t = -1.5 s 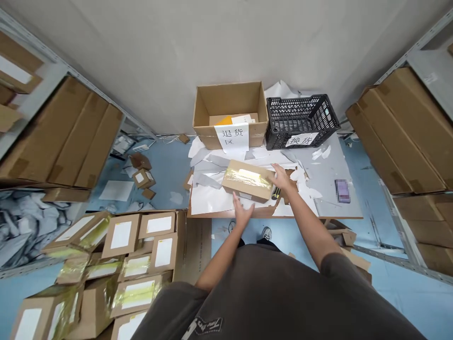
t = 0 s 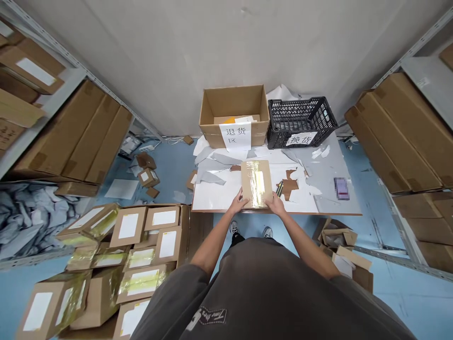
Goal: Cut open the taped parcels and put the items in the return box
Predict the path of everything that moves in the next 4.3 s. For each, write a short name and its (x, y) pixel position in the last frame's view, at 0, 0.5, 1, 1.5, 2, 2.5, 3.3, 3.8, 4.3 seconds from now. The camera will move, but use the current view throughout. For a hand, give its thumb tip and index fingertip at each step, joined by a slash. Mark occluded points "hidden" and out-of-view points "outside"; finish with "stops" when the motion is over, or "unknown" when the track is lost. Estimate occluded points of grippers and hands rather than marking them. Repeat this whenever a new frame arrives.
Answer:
small cardboard parcel with yellow tape: (256, 183) (256, 179) (255, 176) (253, 170) (250, 165) (252, 174) (250, 170) (251, 171) (252, 166)
left hand: (250, 198)/(242, 184) (252, 204)/(250, 187) (249, 198)/(248, 183) (244, 159)/(241, 155) (244, 177)/(240, 163) (244, 168)/(239, 158) (247, 187)/(242, 175) (240, 171)/(241, 164) (239, 154)/(235, 147)
right hand: (264, 199)/(269, 191) (265, 203)/(265, 186) (265, 196)/(264, 182) (260, 155)/(263, 152) (260, 176)/(261, 161) (261, 165)/(260, 156) (260, 187)/(260, 177) (263, 168)/(261, 164) (259, 148)/(261, 143)

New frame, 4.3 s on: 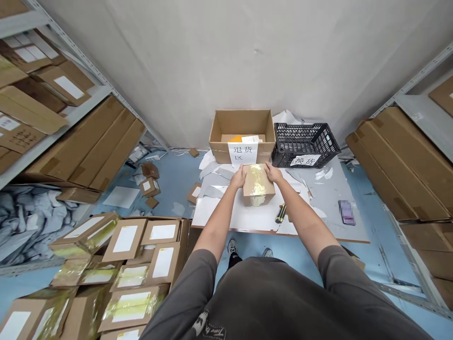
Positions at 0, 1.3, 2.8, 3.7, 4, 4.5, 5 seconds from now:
small cardboard parcel with yellow tape: (258, 184) (254, 191) stops
black and yellow utility knife: (281, 213) (281, 213) (270, 180) (243, 180) (243, 180) (257, 197) (272, 213)
left hand: (246, 172)/(242, 165) (246, 192)/(244, 177) (250, 194)/(244, 173) (250, 196)/(241, 179) stops
right hand: (265, 168)/(268, 163) (264, 181)/(266, 172) (271, 185)/(271, 180) (249, 185)/(249, 178) (248, 191)/(249, 180) (262, 207)/(261, 199) (271, 220)/(268, 212)

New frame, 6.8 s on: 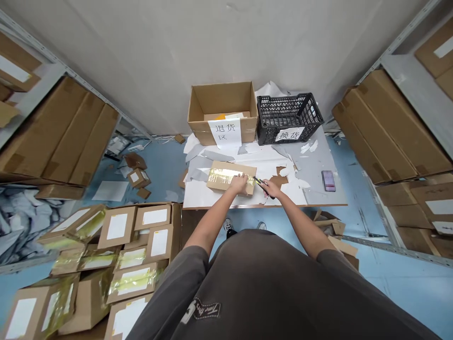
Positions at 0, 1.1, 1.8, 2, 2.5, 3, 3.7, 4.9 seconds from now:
black and yellow utility knife: (263, 185) (266, 185) (264, 184) (263, 182) (261, 186) (250, 156) (258, 180) (261, 176)
left hand: (246, 196)/(248, 179) (247, 185)/(246, 165) (246, 181)/(245, 170) (246, 181)/(246, 170) (239, 177)/(237, 164) (227, 184)/(219, 178) (227, 192)/(242, 185) (245, 192)/(244, 177)
right hand: (259, 182)/(260, 185) (266, 185)/(266, 188) (263, 185)/(262, 181) (262, 184)/(261, 180) (255, 186)/(259, 185) (244, 162)/(251, 157) (248, 186)/(256, 184) (257, 175)/(262, 179)

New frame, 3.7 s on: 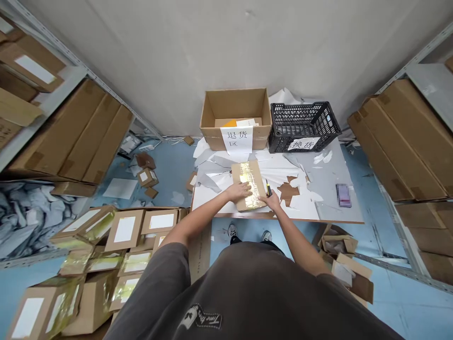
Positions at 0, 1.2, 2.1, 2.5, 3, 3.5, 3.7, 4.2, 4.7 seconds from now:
small cardboard parcel with yellow tape: (248, 185) (241, 186) (240, 187) (240, 186) (240, 186) (240, 187) (240, 186) (239, 189) (244, 189)
black and yellow utility knife: (269, 191) (273, 187) (276, 201) (275, 194) (275, 193) (277, 187) (280, 193) (263, 170) (265, 192)
left hand: (237, 202)/(252, 195) (255, 203)/(255, 187) (256, 197)/(254, 188) (253, 190)/(254, 173) (253, 188)/(253, 178) (252, 190)/(254, 180) (251, 188)/(252, 178) (235, 193)/(224, 185) (243, 196)/(228, 183)
right hand: (258, 197)/(267, 195) (269, 186)/(273, 191) (272, 200)/(279, 204) (273, 192)/(273, 195) (273, 194)/(273, 191) (277, 190)/(277, 187) (274, 192)/(277, 194) (256, 177)/(264, 174) (261, 187)/(257, 185)

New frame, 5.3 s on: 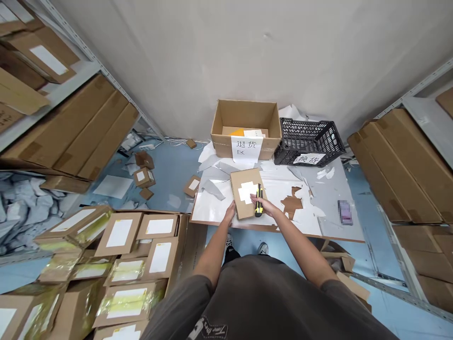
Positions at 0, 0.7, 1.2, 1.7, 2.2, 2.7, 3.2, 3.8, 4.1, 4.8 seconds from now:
black and yellow utility knife: (259, 202) (272, 201) (264, 207) (265, 194) (245, 175) (248, 185) (251, 196) (266, 219) (270, 202) (274, 184)
left hand: (237, 201)/(237, 200) (244, 205)/(247, 204) (241, 200)/(235, 185) (242, 208)/(240, 187) (242, 204)/(238, 181) (242, 204)/(237, 181) (240, 203)/(235, 180) (240, 202)/(235, 180) (246, 208)/(236, 184) (250, 207)/(259, 193)
right hand: (255, 198)/(251, 193) (269, 197)/(263, 191) (261, 203)/(254, 198) (259, 189)/(258, 188) (241, 178)/(244, 176) unknown

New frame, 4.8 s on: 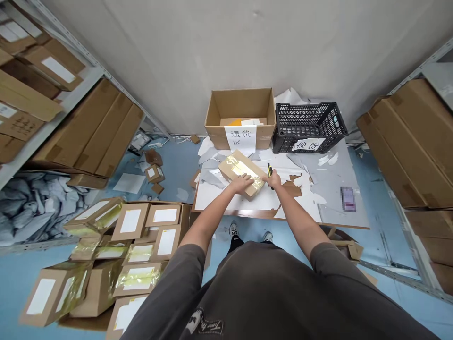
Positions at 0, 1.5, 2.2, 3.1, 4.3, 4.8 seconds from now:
small cardboard parcel with yellow tape: (243, 174) (242, 185) stops
black and yellow utility knife: (270, 173) (275, 199) (277, 206) (275, 192) (275, 194) (284, 188)
left hand: (246, 195)/(254, 182) (252, 205)/(258, 183) (256, 196)/(257, 184) (255, 186)/(255, 178) stops
right hand: (260, 178)/(269, 174) (270, 196)/(274, 201) (272, 200)/(276, 206) (274, 195)/(274, 191) (274, 197)/(274, 193) (284, 189)/(285, 187)

